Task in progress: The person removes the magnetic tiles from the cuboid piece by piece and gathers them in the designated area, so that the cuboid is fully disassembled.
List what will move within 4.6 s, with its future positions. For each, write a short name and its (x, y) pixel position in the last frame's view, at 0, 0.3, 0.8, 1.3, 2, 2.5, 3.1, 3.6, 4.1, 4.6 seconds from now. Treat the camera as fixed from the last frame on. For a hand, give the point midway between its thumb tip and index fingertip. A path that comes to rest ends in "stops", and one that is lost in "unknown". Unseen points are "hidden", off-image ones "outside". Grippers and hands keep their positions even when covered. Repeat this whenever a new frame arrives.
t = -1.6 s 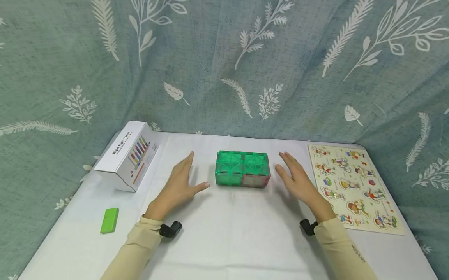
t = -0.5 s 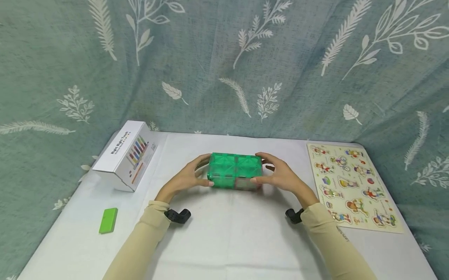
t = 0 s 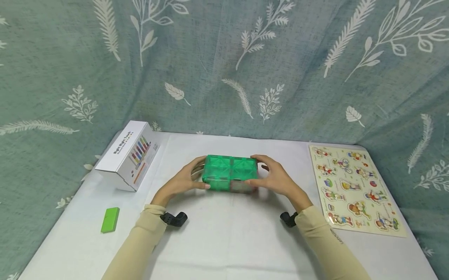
green magnetic tile cuboid: (220, 173) (219, 173) (219, 173) (218, 173) (218, 174) (218, 174) (218, 174) (214, 175) (209, 176) (205, 176)
green square magnetic tile: (244, 169) (244, 170) (244, 170) (243, 170) (243, 165) (245, 153) (245, 151) (242, 148) (256, 145) (256, 151)
pink square magnetic tile: (260, 178) (260, 178) (260, 178) (260, 178) (260, 178) (260, 178) (260, 178) (252, 179) (246, 179) (242, 179)
green square magnetic tile: hidden hidden hidden hidden hidden (243, 167) (243, 167) (239, 167) (234, 167) (229, 167)
pink square magnetic tile: (243, 187) (242, 187) (241, 187) (241, 188) (241, 189) (241, 189) (241, 189) (238, 189) (233, 190) (228, 190)
right hand: (240, 168) (239, 169) (239, 170) (239, 170) (240, 159) (243, 157) (241, 155) (239, 151) (252, 145) (254, 149)

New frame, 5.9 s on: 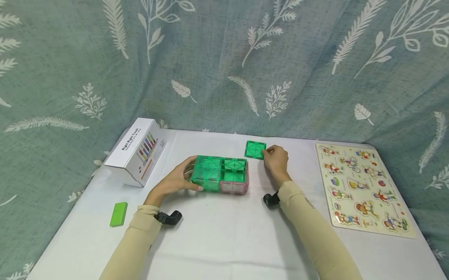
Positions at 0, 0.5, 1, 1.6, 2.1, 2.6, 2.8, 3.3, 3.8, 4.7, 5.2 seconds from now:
pink square magnetic tile: (247, 177) (247, 177) (247, 177) (247, 177) (247, 177) (247, 178) (248, 177) (249, 176) (251, 179) (255, 182) (256, 183)
right hand: (256, 150) (258, 150) (248, 150) (234, 162) (234, 163) (234, 164) (234, 164) (236, 164) (240, 167) (243, 172) (245, 174)

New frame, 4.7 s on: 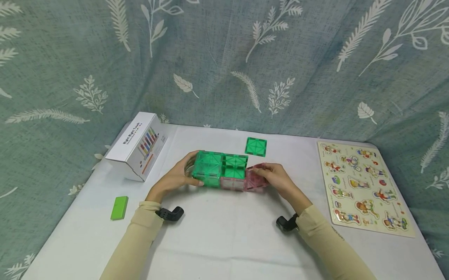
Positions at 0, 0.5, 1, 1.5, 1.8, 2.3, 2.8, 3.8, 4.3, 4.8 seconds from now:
pink square magnetic tile: (255, 179) (257, 180) (264, 173) (280, 152) (284, 149) (285, 149) (283, 150) stops
right hand: (244, 169) (247, 171) (256, 163) (276, 145) (280, 144) (281, 145) stops

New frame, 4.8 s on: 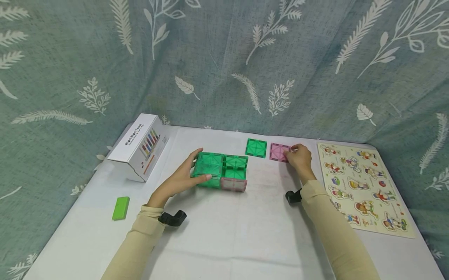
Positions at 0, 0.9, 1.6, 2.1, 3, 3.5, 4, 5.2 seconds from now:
right hand: (280, 149) (250, 157) (231, 163) (232, 166) (233, 167) (236, 166) (237, 166) (236, 163)

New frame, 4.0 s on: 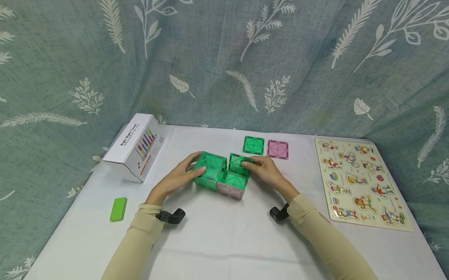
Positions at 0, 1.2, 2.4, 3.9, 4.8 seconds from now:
green square magnetic tile: (241, 164) (240, 164) (271, 153) (303, 153) (299, 150)
right hand: (234, 165) (233, 161) (264, 149) (303, 151) (302, 152)

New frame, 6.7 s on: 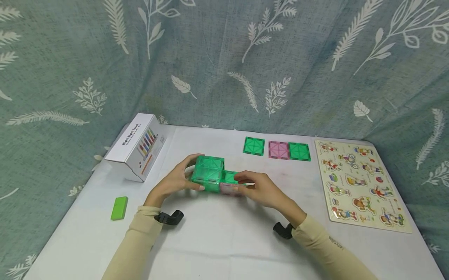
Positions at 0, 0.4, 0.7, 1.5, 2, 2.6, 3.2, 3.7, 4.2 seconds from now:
green magnetic tile cuboid: (210, 173) (209, 173) (209, 174) (209, 174) (203, 173) (196, 175) stops
pink square magnetic tile: (232, 189) (233, 188) (233, 189) (230, 205) (232, 203) (251, 169) stops
left hand: (196, 171) (195, 171) (194, 171) (195, 171) (189, 170) (182, 172) stops
right hand: (226, 183) (221, 188) (221, 189) (219, 202) (221, 201) (241, 169) (244, 167) (240, 173) (238, 172)

